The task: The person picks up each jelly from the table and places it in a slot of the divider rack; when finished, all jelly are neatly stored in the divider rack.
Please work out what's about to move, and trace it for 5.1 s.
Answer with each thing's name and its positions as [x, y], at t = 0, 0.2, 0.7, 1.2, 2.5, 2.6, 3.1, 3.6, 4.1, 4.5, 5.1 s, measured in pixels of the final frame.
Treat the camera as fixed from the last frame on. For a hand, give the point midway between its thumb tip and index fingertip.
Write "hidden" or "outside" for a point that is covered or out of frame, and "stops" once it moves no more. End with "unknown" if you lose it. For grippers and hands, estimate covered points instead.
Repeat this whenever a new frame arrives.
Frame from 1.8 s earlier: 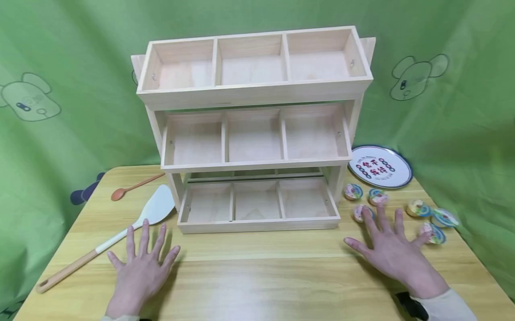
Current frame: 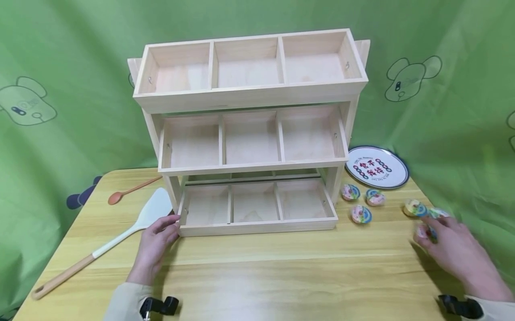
pink jelly cup with rainbow lid: [426, 234] [426, 234] [422, 231] [408, 225] [343, 213] [337, 213] [316, 212] [297, 208] [279, 206] [261, 206] [229, 205]
right hand: [427, 227] [427, 229] [423, 226] [409, 221] [346, 213] [342, 212] [323, 210] [305, 208] [286, 204] [268, 204] [241, 204]

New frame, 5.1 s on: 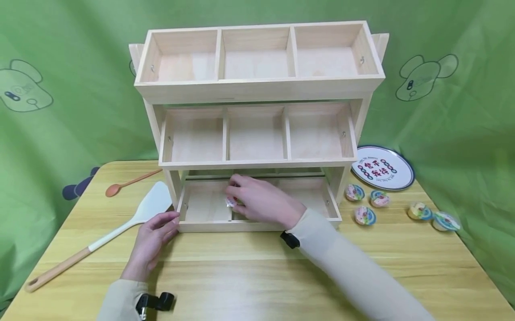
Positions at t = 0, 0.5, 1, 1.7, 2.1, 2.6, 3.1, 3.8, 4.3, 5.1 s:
pink jelly cup with rainbow lid: [232, 202] [218, 205] [199, 207] [191, 212] [194, 209] stops
right hand: [243, 203] [226, 202] [209, 205] [202, 211] [206, 207] [237, 202] [276, 203] [315, 208] [355, 209] [370, 214]

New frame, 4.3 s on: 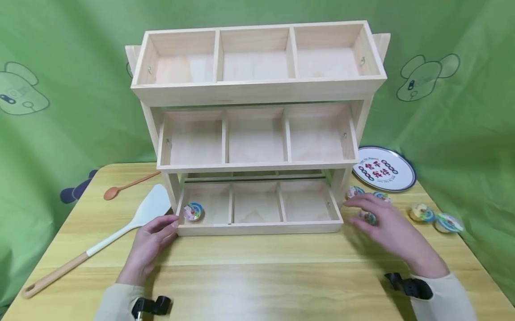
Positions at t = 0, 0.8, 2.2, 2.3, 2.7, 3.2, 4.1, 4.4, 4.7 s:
pink jelly cup with rainbow lid: [368, 217] [367, 218] [363, 211] [361, 210] [337, 207] [308, 206] [269, 201] [257, 200] [244, 199]
right hand: [356, 211] [371, 216] [365, 209] [362, 208] [340, 207] [315, 208] [275, 203] [263, 204] [249, 203]

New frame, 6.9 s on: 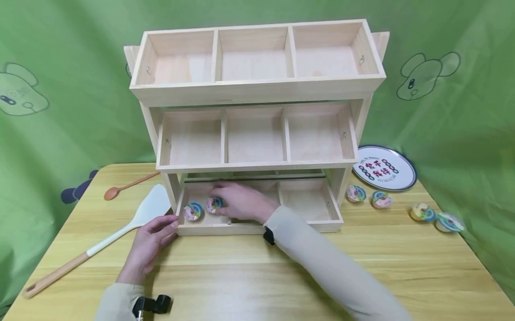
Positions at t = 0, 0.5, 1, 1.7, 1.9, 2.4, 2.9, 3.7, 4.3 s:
right hand: [225, 204] [254, 203] [279, 207] [300, 205] [307, 204] [326, 208] [350, 210] [375, 201] [380, 198]

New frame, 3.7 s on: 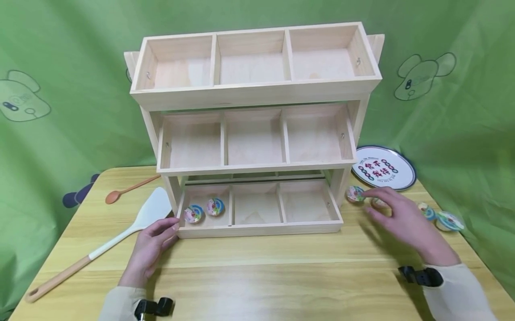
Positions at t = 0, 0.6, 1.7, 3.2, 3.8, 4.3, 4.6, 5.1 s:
pink jelly cup with rainbow lid: [380, 202] [380, 202] [379, 200] [353, 209] [322, 212] [297, 207] [283, 206] [259, 208]
right hand: [375, 200] [380, 198] [385, 198] [356, 209] [326, 212] [303, 208] [287, 208] [266, 210]

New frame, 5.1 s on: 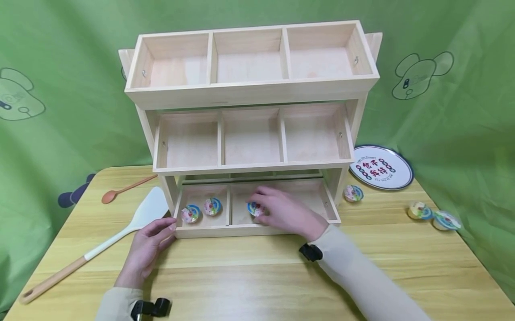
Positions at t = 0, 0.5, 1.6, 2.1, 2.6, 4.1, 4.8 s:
pink jelly cup with rainbow lid: [257, 208] [245, 208] [241, 210] stops
right hand: [263, 210] [253, 209] [261, 207] [275, 205] [294, 205] [361, 194] [358, 193]

